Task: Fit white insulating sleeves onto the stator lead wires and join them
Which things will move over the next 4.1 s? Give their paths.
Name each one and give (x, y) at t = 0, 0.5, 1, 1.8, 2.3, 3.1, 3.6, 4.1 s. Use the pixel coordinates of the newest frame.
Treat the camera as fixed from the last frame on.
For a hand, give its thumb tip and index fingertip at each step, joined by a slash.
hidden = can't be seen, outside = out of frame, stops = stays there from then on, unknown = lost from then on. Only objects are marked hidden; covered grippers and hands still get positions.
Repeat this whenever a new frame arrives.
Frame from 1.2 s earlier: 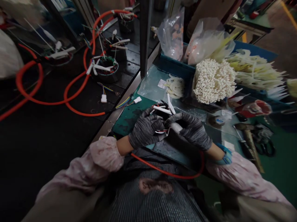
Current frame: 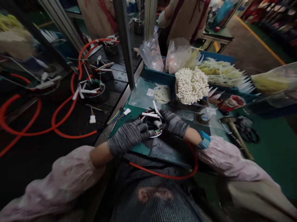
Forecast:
white cable tie: (162, 121) (163, 115) stops
white cable tie: hidden hidden hidden (174, 121) (160, 144) (154, 136) (153, 136) hidden
left hand: (146, 132)/(154, 132) (143, 138)/(145, 136) (149, 135)/(144, 133) (153, 137)/(148, 132) stops
right hand: (156, 122)/(154, 114) (163, 107)/(163, 100) (177, 96)/(177, 95) (188, 106)/(189, 103) (174, 153)/(167, 155) (152, 127)/(150, 126) (152, 130)/(151, 128) (152, 143)/(152, 142)

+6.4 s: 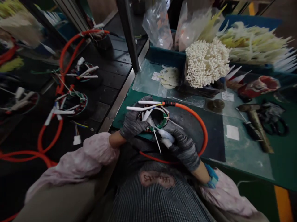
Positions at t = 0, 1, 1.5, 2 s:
motor stator with orange cable: (155, 118) (159, 124) (168, 121) (177, 116)
small white glue bottle: (166, 135) (177, 137) (185, 133) (191, 124)
left hand: (153, 119)/(153, 104) (158, 129)/(164, 111) (175, 119)/(176, 109) (196, 108)/(184, 104)
right hand: (163, 137)/(163, 129) (171, 138)/(168, 132) (179, 134)/(178, 126) (185, 123)/(186, 120)

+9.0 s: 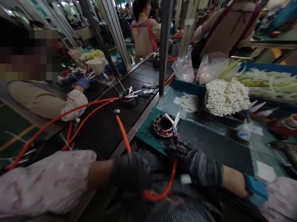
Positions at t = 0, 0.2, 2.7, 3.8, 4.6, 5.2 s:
motor stator with orange cable: (164, 126) (165, 125) (168, 137) (173, 133) stops
small green circuit board: hidden hidden hidden (210, 136) (184, 128) hidden
left hand: (150, 180)/(145, 179) (155, 151)/(162, 145) unknown
right hand: (180, 181)/(169, 164) (181, 181)/(169, 162) (182, 133)/(180, 130) (202, 135)/(202, 136) (184, 133)/(178, 130) (180, 134)/(178, 132)

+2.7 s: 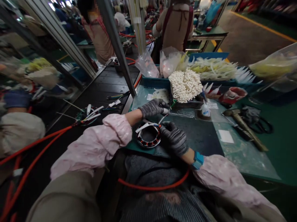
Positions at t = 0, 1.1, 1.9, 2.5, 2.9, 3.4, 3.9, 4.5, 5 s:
small green circuit board: hidden (180, 124) (157, 124) hidden hidden hidden (171, 117) (145, 138) hidden
right hand: (160, 128)/(158, 125) (174, 125)/(174, 126) (157, 130)/(153, 128) (154, 131)/(153, 130) (154, 132)/(152, 129) (153, 138)/(151, 135) (171, 120)/(166, 118) (148, 142)/(144, 136) (149, 152)/(145, 146)

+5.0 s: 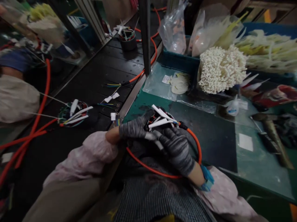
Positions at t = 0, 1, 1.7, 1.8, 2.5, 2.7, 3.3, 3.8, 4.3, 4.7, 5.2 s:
motor stator with orange cable: (160, 125) (167, 136) (169, 131) (172, 131) (175, 126) (168, 119) (164, 117) stops
white cable tie: hidden hidden hidden hidden hidden hidden hidden (235, 86) (180, 134) (171, 133) (172, 132)
small green circuit board: hidden hidden (160, 141) (165, 139) (166, 133) (163, 125) (160, 122) (160, 122) (160, 122) hidden hidden
left hand: (158, 137)/(165, 111) (162, 145)/(168, 122) (172, 142)/(165, 119) (174, 140)/(169, 118) (173, 134)/(176, 111) (167, 128)/(169, 104) (159, 128)/(165, 125) (156, 126)/(166, 127) (168, 130)/(167, 128) (170, 131)/(171, 126) (169, 131)/(172, 126)
right hand: (156, 138)/(152, 132) (167, 143)/(172, 121) (172, 138)/(180, 119) (180, 136)/(187, 117) (173, 135)/(173, 122) (168, 119)/(166, 112) (219, 94)/(228, 90) (263, 88)/(266, 90) (210, 138)/(198, 136) (173, 126)/(172, 121) (171, 123)/(169, 121)

